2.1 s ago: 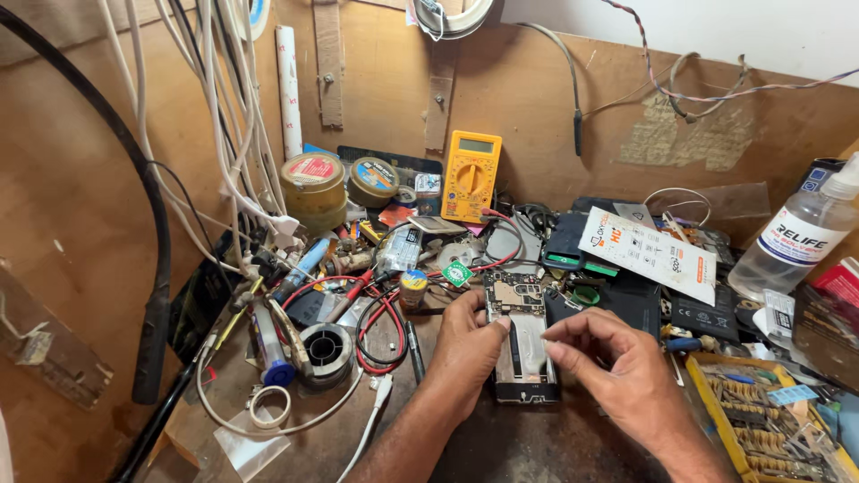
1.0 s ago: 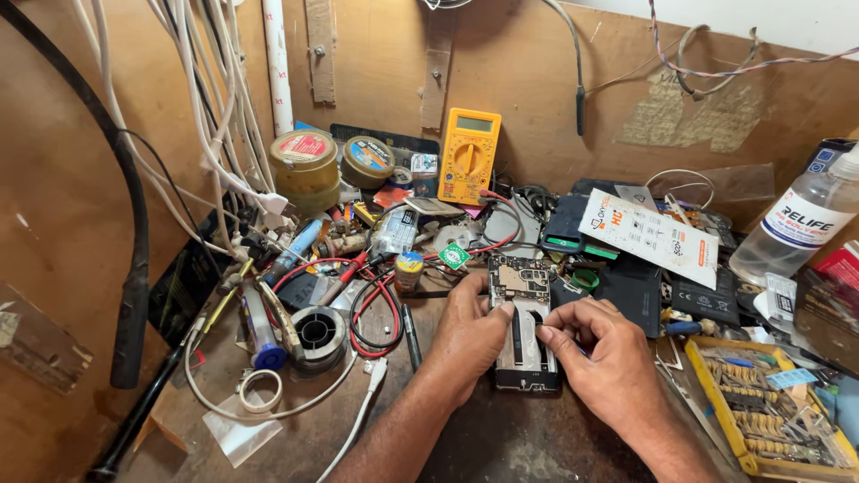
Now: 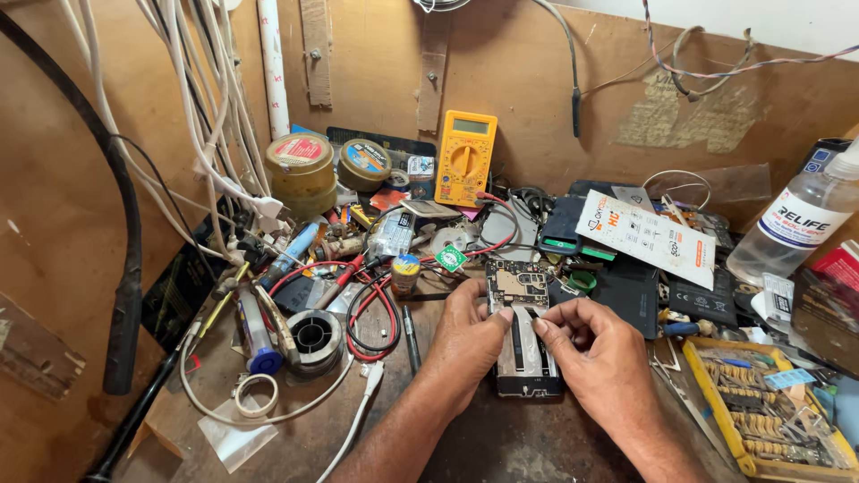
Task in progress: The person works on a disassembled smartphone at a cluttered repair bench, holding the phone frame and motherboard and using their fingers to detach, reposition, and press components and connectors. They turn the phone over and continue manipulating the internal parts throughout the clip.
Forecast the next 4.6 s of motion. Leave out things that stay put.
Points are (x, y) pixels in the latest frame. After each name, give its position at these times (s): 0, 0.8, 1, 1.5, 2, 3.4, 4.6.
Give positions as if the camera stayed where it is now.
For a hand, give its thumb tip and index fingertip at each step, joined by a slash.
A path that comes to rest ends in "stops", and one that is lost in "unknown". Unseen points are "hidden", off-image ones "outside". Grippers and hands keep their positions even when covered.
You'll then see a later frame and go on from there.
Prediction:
disassembled smartphone frame with motherboard: (523, 330) (530, 333) (528, 333) (527, 333) (529, 334) (523, 335) (505, 328)
left hand: (509, 311)/(502, 286) (516, 314)/(509, 289) (515, 314)/(508, 289) (514, 314)/(509, 290) (514, 315)/(509, 292) (530, 314)/(520, 295) (514, 305)/(510, 290)
right hand: (539, 327)/(548, 325) (545, 321)/(553, 324) (548, 317)/(555, 321) (548, 318)/(552, 320) (547, 318)/(552, 321) (540, 315)/(567, 293) (531, 326)/(533, 305)

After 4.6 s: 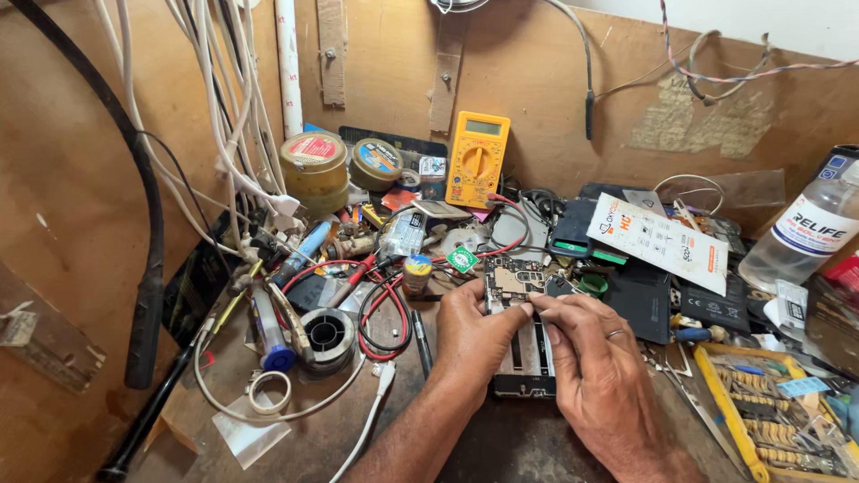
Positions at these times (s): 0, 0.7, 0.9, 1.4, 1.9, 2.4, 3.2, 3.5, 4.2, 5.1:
disassembled smartphone frame with motherboard: (521, 330) (512, 337) (517, 340) (522, 340) (519, 337) (529, 336) (536, 343) (566, 376) (561, 387) (512, 356)
black motherboard cover plate: (561, 286) (561, 286) (561, 286) (561, 286) (561, 286) (561, 286) (561, 286) (561, 286) (561, 286) (573, 305)
left hand: (529, 307)/(525, 292) (517, 318)/(512, 303) (518, 319)/(514, 309) (532, 319)/(529, 304) (527, 317)/(524, 304) (534, 318)/(524, 297) (529, 303)/(500, 286) (577, 336)/(576, 315) (565, 312)/(564, 315) (517, 308)/(514, 297)
right hand: (548, 329)/(551, 308) (540, 355)/(525, 306) (545, 367)/(531, 312) (580, 344)/(581, 324) (552, 356)/(541, 307) (576, 342)/(571, 316) (624, 314)/(629, 298) (619, 307)/(602, 313) (588, 323)/(588, 321) (582, 323)/(612, 303)

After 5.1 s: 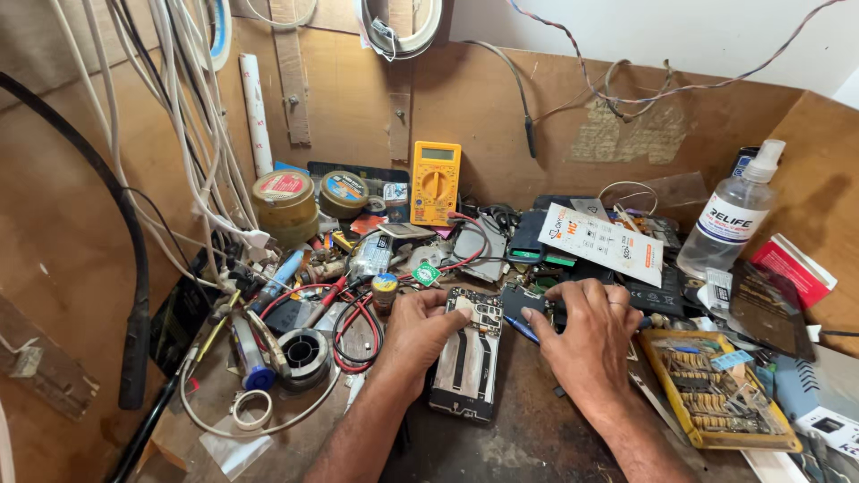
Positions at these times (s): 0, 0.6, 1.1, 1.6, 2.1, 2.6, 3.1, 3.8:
black motherboard cover plate: (525, 306) (522, 302) (501, 285) (489, 305) (485, 308) (487, 309) (495, 310) (497, 314)
left hand: (469, 312)/(468, 302) (459, 311)/(457, 303) (450, 280)/(463, 308) (445, 280)/(474, 292) (445, 280)/(474, 298) (468, 299)/(477, 299) (470, 284)/(480, 293) (474, 286)/(482, 291)
right hand: (527, 320)/(551, 299) (539, 299)/(553, 296) (530, 284)/(534, 273) (518, 299)/(518, 290) (507, 300)/(509, 296) (508, 300)/(513, 298) (514, 297)/(507, 301) (511, 297)/(512, 307)

